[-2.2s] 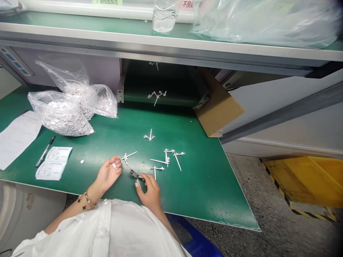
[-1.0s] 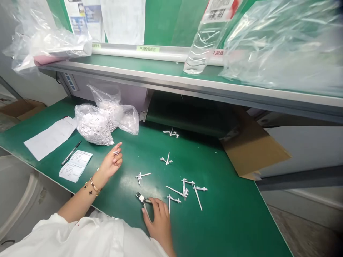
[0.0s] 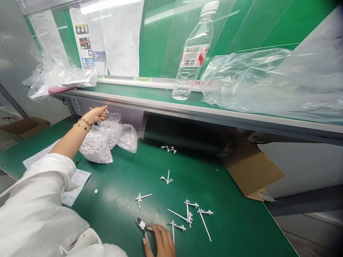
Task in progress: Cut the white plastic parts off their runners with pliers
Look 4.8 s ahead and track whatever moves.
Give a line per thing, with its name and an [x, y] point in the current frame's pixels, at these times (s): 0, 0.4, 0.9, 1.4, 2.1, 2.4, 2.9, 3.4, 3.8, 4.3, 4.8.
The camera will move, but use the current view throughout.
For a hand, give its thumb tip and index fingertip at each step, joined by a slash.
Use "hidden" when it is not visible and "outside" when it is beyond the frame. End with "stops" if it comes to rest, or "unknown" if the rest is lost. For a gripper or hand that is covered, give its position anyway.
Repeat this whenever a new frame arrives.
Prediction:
small cutting pliers: [143, 226] [143, 225] [142, 225] [142, 225] [142, 226] [142, 226] [139, 221] [142, 225] [144, 229] [140, 227] [143, 218]
white plastic runner: [169, 148] [169, 148] [169, 148] [169, 148] [169, 148] [169, 148] [169, 148] [162, 170] [123, 184] [129, 194] [141, 201]
left hand: [107, 106]/[108, 109] [105, 115]/[108, 113] [97, 129]/[92, 131] [100, 130]/[96, 131] unknown

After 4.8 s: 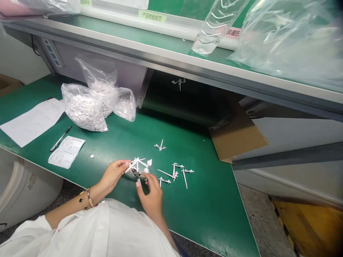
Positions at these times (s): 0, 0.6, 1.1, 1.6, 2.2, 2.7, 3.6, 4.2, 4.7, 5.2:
small cutting pliers: [139, 176] [139, 176] [140, 178] [139, 179] [136, 184] [153, 189] [151, 187] [149, 186] [130, 184] [132, 182]
white plastic runner: [139, 164] [140, 162] [140, 163] [138, 164] [133, 170] [130, 173] [118, 163] [111, 162] [117, 161] [122, 161]
left hand: [130, 164]/[131, 162] [131, 162]/[133, 163] [130, 163]/[133, 165] [129, 167]/[130, 169] [124, 172]/[123, 172] [126, 169]/[127, 174] [121, 173]/[126, 172] [115, 173]/[114, 170] [121, 172]/[121, 170] [121, 174]/[124, 171]
right hand: [139, 182]/[141, 175] [140, 180]/[143, 172] [139, 181]/[140, 172] [139, 183]/[139, 174] [136, 188]/[136, 187] [150, 192]/[150, 186] [149, 189]/[149, 184] [147, 189]/[148, 184] [131, 189]/[131, 182] [131, 186]/[130, 180]

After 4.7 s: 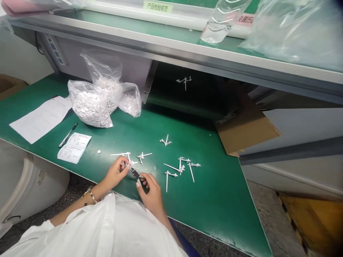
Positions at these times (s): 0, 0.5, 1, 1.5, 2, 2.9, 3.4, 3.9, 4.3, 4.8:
small cutting pliers: [138, 178] [140, 176] [139, 175] [138, 176] [142, 176] [149, 176] [148, 176] [140, 178] [137, 178] [135, 178]
white plastic runner: [125, 156] [130, 155] [130, 157] [128, 159] [132, 154] [132, 154] [120, 153] [137, 165] [137, 172] [137, 173]
left hand: [129, 166]/[129, 164] [129, 168]/[132, 165] [128, 168]/[132, 163] [129, 169]/[131, 166] [126, 162]/[129, 166] [141, 159]/[137, 162] [128, 157]/[126, 159] [132, 166]/[131, 169] [133, 162]/[138, 168] [132, 162]/[137, 160]
right hand: [140, 182]/[139, 176] [140, 180]/[137, 174] [139, 178]/[136, 174] [139, 179]/[137, 176] [143, 181]/[142, 176] [148, 180]/[148, 174] [147, 180]/[146, 174] [139, 181]/[138, 175] [137, 184]/[135, 177] [136, 182]/[134, 178]

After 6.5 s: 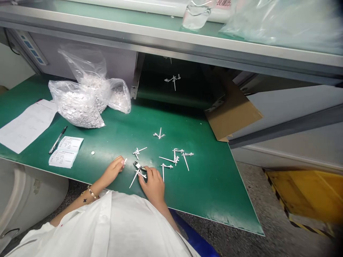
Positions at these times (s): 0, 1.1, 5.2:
small cutting pliers: [139, 168] [155, 168] hidden
handful of small white plastic parts: [125, 161] [133, 164] hidden
left hand: [125, 160]/[123, 167] [135, 162]/[139, 157] [117, 96]/[115, 89]
right hand: [142, 174]/[144, 168] [155, 176]/[159, 168] unknown

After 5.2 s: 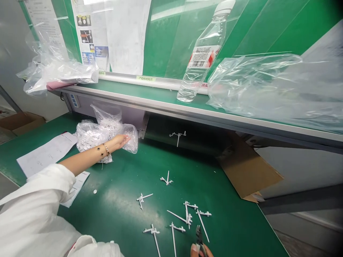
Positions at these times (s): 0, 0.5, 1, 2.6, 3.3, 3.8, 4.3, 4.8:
small cutting pliers: hidden hidden [198, 243] [180, 248] [149, 233] [149, 233] [147, 232] [145, 230]
white plastic runner: [178, 136] [178, 136] [178, 136] [151, 184] [154, 209] [153, 212] [147, 211] [143, 208]
left hand: [127, 136]/[127, 130] [111, 124]/[114, 122] [109, 126]/[113, 125] [144, 200]/[145, 193] [138, 213]/[141, 209] [137, 212]/[140, 211] [135, 214]/[137, 213] [125, 209]/[124, 209]

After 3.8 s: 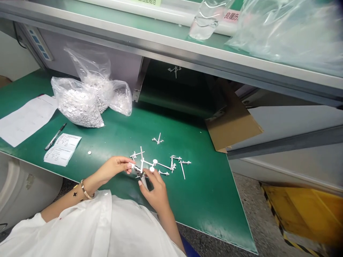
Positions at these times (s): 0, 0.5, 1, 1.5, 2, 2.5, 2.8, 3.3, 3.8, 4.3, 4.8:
small cutting pliers: [142, 178] [140, 178] [139, 177] [153, 178] [153, 177] [154, 178] [151, 179] [138, 181] [137, 180] [132, 181] [138, 183]
white plastic runner: [146, 163] [141, 163] [137, 162] [137, 163] [136, 180] [136, 180] [134, 165] [131, 159] [129, 161] [129, 153] [130, 150]
left hand: [132, 165]/[135, 164] [130, 167]/[132, 166] [120, 164]/[120, 164] [134, 160]/[137, 157] [134, 170]/[128, 167] [141, 189]/[131, 188] [132, 169]/[129, 175] [130, 164]/[130, 171] [130, 166]/[130, 173] [120, 170]/[122, 169] [131, 159]/[128, 157]
right hand: [142, 181]/[141, 170] [140, 182]/[138, 173] [139, 181]/[139, 173] [149, 181]/[152, 175] [149, 180]/[152, 174] [149, 181]/[153, 174] [148, 184]/[151, 176] [136, 185]/[137, 177] [135, 184]/[135, 177] [134, 187]/[134, 180] [137, 189]/[138, 181]

